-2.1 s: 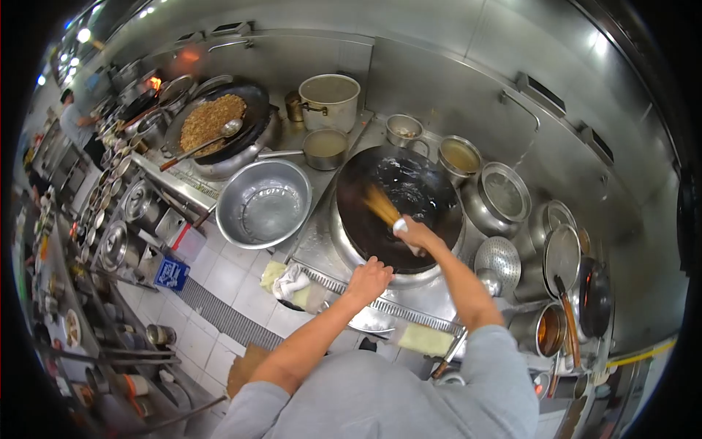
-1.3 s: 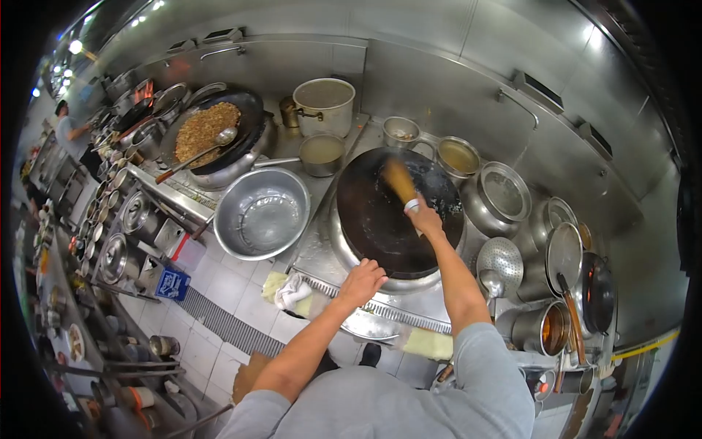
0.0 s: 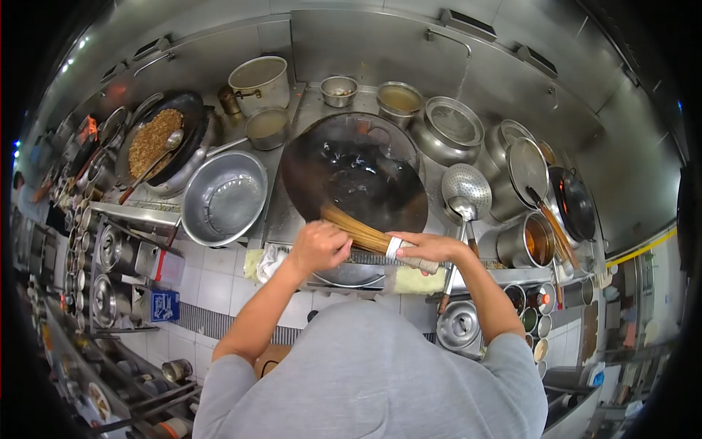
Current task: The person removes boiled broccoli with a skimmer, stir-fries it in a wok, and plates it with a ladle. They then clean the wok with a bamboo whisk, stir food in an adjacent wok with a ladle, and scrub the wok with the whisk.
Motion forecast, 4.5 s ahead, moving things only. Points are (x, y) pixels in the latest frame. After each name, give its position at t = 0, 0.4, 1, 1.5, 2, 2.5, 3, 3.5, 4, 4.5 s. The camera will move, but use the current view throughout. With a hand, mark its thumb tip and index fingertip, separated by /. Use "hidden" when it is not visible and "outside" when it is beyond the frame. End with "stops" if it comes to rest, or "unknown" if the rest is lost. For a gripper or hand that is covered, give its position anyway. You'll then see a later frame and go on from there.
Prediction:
empty black wok: (354, 184) (378, 159) (354, 169) (357, 161) (349, 180) (371, 164) (370, 166) (364, 160) (355, 170) (352, 164)
bamboo wok whisk: (375, 241) (406, 217) (445, 187) (448, 238) (397, 186) (355, 166) (386, 148) (388, 232) (417, 192) (427, 235)
left hand: (350, 238)/(339, 242) (390, 179)/(379, 180) (353, 226)/(346, 228) (319, 206)/(326, 202) (295, 201)/(307, 217) (358, 184)/(356, 205) (369, 183)/(364, 205) (336, 151)/(336, 172) (314, 160)/(315, 181) (325, 204)/(334, 212)
right hand: (397, 251)/(390, 233) (422, 230)/(421, 207) (425, 210)/(445, 199) (434, 254)/(444, 245) (405, 222)/(411, 193) (360, 196)/(374, 170) (372, 154)/(378, 154) (413, 249)/(409, 223) (420, 214)/(429, 198) (424, 252)/(433, 237)

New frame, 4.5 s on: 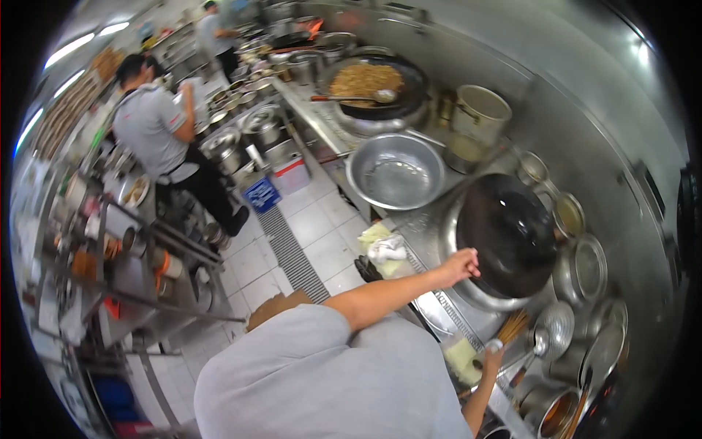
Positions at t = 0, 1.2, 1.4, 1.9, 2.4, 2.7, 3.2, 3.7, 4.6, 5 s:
thin beige cloth: hidden (398, 323) (394, 337) (388, 320) (400, 327) (407, 330) hidden hidden hidden (403, 314)
left hand: (474, 246)/(474, 257) (391, 355)/(392, 345) (405, 353)/(408, 347) (393, 339)/(397, 335) (406, 322)/(403, 323) (379, 350)/(383, 341) (408, 338)/(412, 340) (394, 308)/(393, 317) (446, 290)/(466, 281) (460, 284)/(481, 266)
right hand: (490, 345)/(505, 341) (412, 347)/(404, 343) (407, 345)/(395, 338) (406, 348)/(395, 343) (402, 343)/(391, 342) (402, 337)/(400, 336) (394, 381)/(401, 379) (395, 340)/(402, 339) (435, 402)/(432, 399) (465, 396)/(460, 390)

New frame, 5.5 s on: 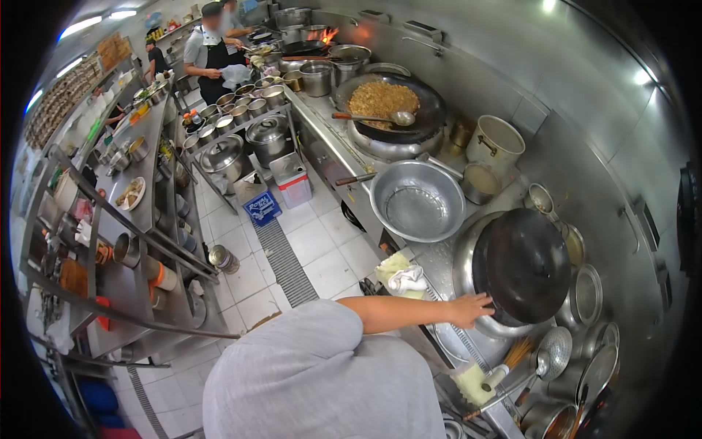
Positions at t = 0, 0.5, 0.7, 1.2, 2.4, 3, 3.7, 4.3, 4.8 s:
left hand: (469, 325)/(491, 309) (393, 346)/(409, 343) (382, 342)/(397, 337) (396, 351)/(406, 344) (393, 281)/(402, 279) (449, 388)/(450, 374) (356, 292)/(349, 286) (352, 303)/(343, 298) (320, 284)/(314, 280)
right hand: (452, 385)/(445, 382) (433, 352)/(428, 352) (431, 347)/(426, 347) (435, 347)/(430, 348) outside (435, 326)/(441, 314) (470, 391)/(467, 403) (459, 402)/(454, 411) (408, 405)/(407, 410)

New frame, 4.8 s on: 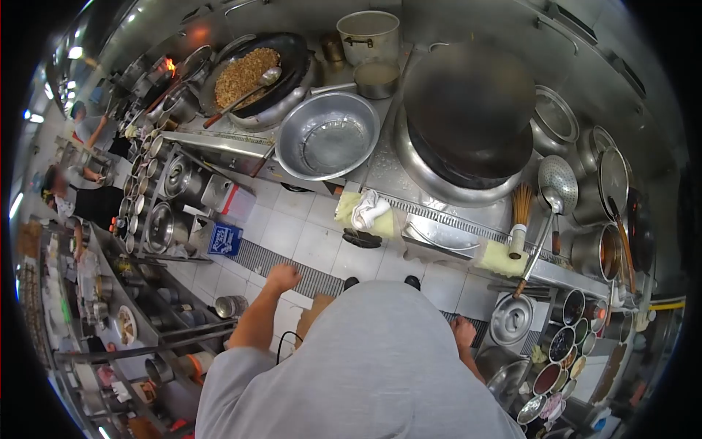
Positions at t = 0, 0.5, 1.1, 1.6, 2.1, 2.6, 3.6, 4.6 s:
long steel ladle with wooden grip: (244, 95) (244, 95) (244, 95) (244, 95) (244, 95) (244, 95) (246, 96) (270, 78)
left hand: (297, 272)/(290, 273) (278, 262)/(276, 251) (333, 277)/(333, 269) (339, 312)/(336, 308) (320, 314)/(320, 311) (227, 236)/(227, 229) (185, 123)/(187, 116) (195, 113)/(195, 110)
right hand: (455, 317)/(458, 322) (482, 321)/(486, 321) (437, 311)/(440, 302) (427, 294)/(426, 287) (413, 294)/(414, 287) (261, 238)/(258, 226) (222, 103)/(217, 109) (242, 97)/(257, 87)

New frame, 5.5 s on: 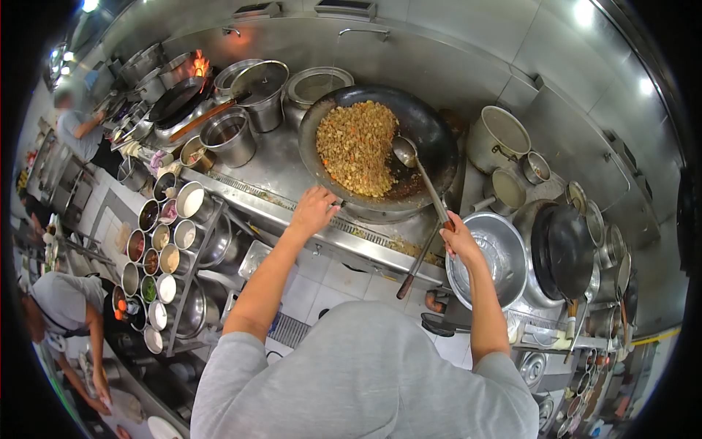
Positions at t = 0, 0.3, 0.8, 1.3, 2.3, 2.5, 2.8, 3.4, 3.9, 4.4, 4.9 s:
long steel ladle with wooden grip: (426, 181) (420, 193) (411, 213) (430, 183) (425, 211) (420, 215) (407, 209) (430, 182) (428, 208) (424, 200) (428, 182)
right hand: (442, 230)/(449, 211) (441, 241)/(445, 223) (441, 283)/(443, 258) (438, 225)/(444, 209) (449, 249)/(446, 238) (448, 266)/(444, 250) (432, 285)/(438, 257) (437, 218)/(442, 205) (458, 251)/(453, 238) (442, 260)/(446, 237) (435, 215)/(440, 202)

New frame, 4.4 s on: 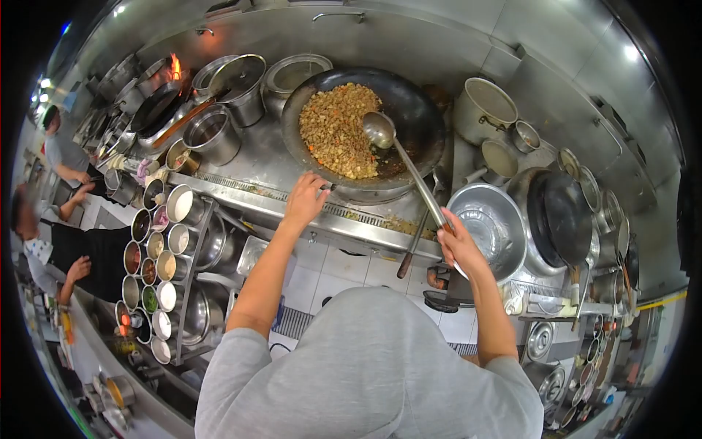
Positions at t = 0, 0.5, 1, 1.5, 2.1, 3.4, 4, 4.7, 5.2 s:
long steel ladle with wooden grip: (415, 176) (417, 157) (421, 175) (471, 118) (426, 155) (410, 145) (407, 144) (418, 151) (419, 161)
left hand: (326, 189)/(324, 180) (321, 193)/(319, 178) (321, 192)/(319, 175) (318, 191)/(317, 173) (303, 164)/(308, 159) (301, 158)/(309, 169) (301, 155)/(308, 166) stops
right hand: (439, 233)/(441, 211) (427, 189)/(431, 176) (446, 198)/(448, 202) (463, 158)/(474, 146) (427, 204)/(438, 187) (413, 189)/(420, 187) (412, 189)/(419, 190) (444, 190)/(445, 177) (459, 187)/(458, 193)

